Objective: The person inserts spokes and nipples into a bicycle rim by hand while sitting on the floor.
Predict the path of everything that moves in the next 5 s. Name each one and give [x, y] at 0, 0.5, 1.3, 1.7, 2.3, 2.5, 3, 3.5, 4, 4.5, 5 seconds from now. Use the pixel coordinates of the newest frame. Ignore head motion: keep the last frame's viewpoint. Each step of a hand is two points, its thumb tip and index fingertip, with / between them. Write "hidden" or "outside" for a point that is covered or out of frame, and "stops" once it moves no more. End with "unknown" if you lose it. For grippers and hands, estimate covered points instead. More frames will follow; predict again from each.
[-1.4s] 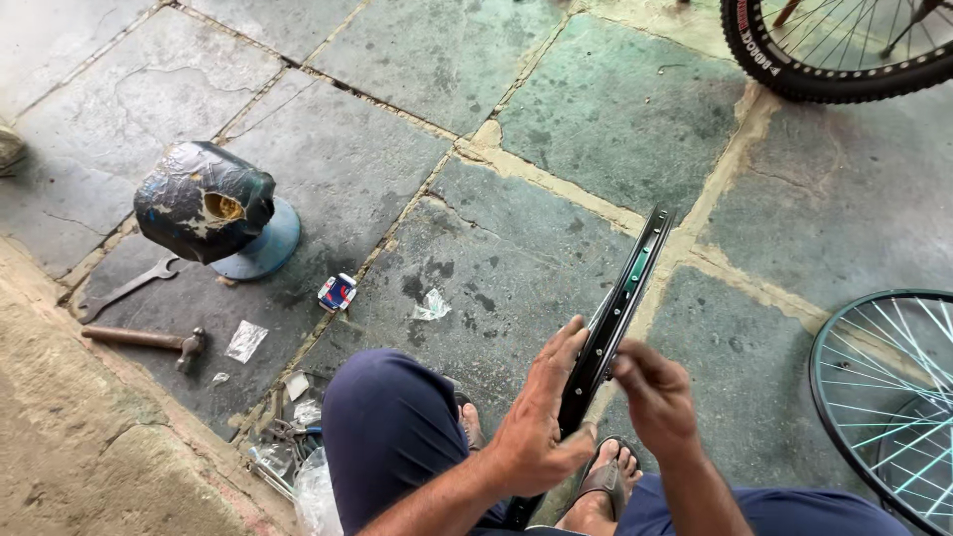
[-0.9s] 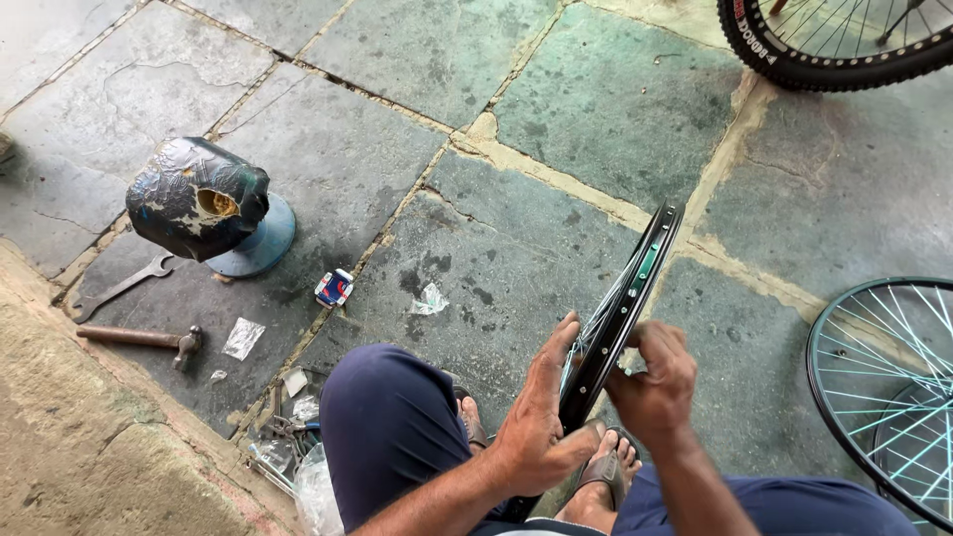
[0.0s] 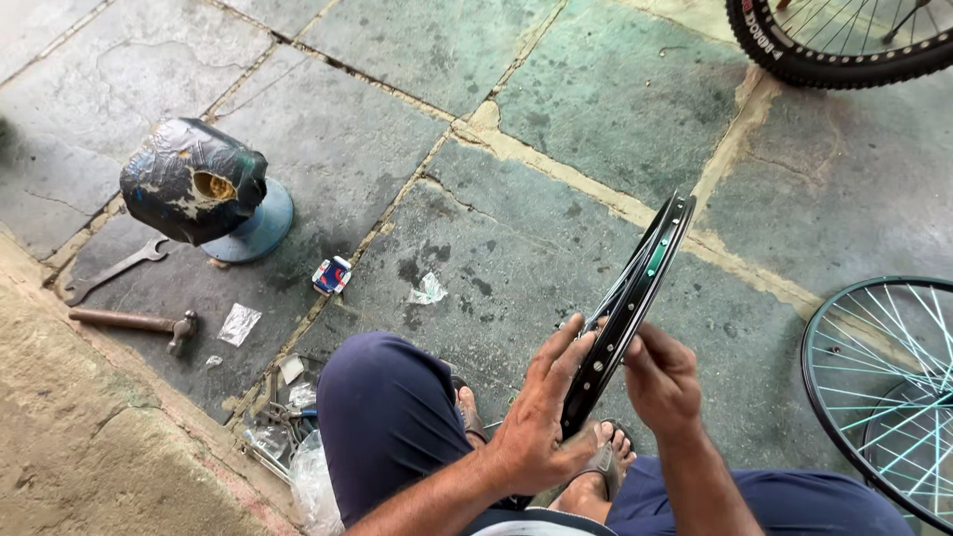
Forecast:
black spoked bicycle wheel rim: [618, 320] [625, 324] [613, 314] [609, 322] [634, 284] [618, 286] [587, 304] [588, 303] [588, 305] [577, 308] [522, 248]
small metal spoke key: [639, 360] [640, 361] [665, 339] hidden hidden hidden hidden hidden hidden hidden [639, 350]
left hand: [599, 433]/[584, 332] [596, 430]/[577, 328] [642, 319]/[623, 294] [570, 302]/[559, 319] [573, 285]/[576, 288] [567, 275]/[566, 282] [550, 285]/[553, 311] [549, 284]/[553, 307] [548, 286]/[554, 305] [547, 259]/[538, 260] [482, 202]/[468, 189]
right hand: [631, 345]/[614, 320] [593, 333]/[630, 341] [672, 303]/[670, 312] [619, 302]/[615, 320] [663, 286]/[639, 292] [644, 281]/[627, 297] [612, 298]/[603, 315] [612, 297]/[600, 312] [612, 296]/[603, 310] [608, 297]/[596, 314] [607, 351]/[612, 341]

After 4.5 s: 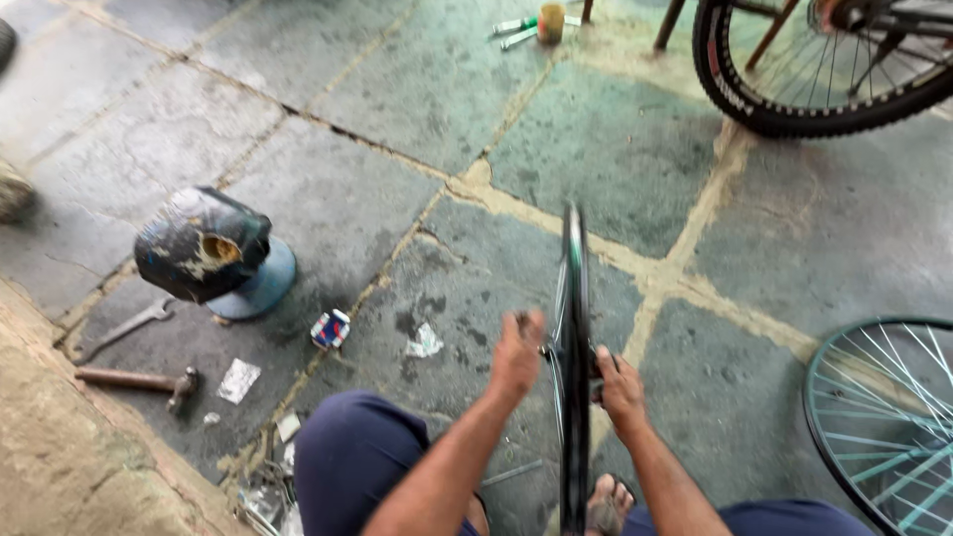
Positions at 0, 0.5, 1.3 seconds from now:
black spoked bicycle wheel rim: [573, 365] [512, 306] [98, 349]
left hand: [537, 317]/[531, 317] [472, 262]/[460, 250] [31, 398]/outside
right hand: [604, 355]/[593, 371] [600, 412]/[605, 401] outside/[591, 516]

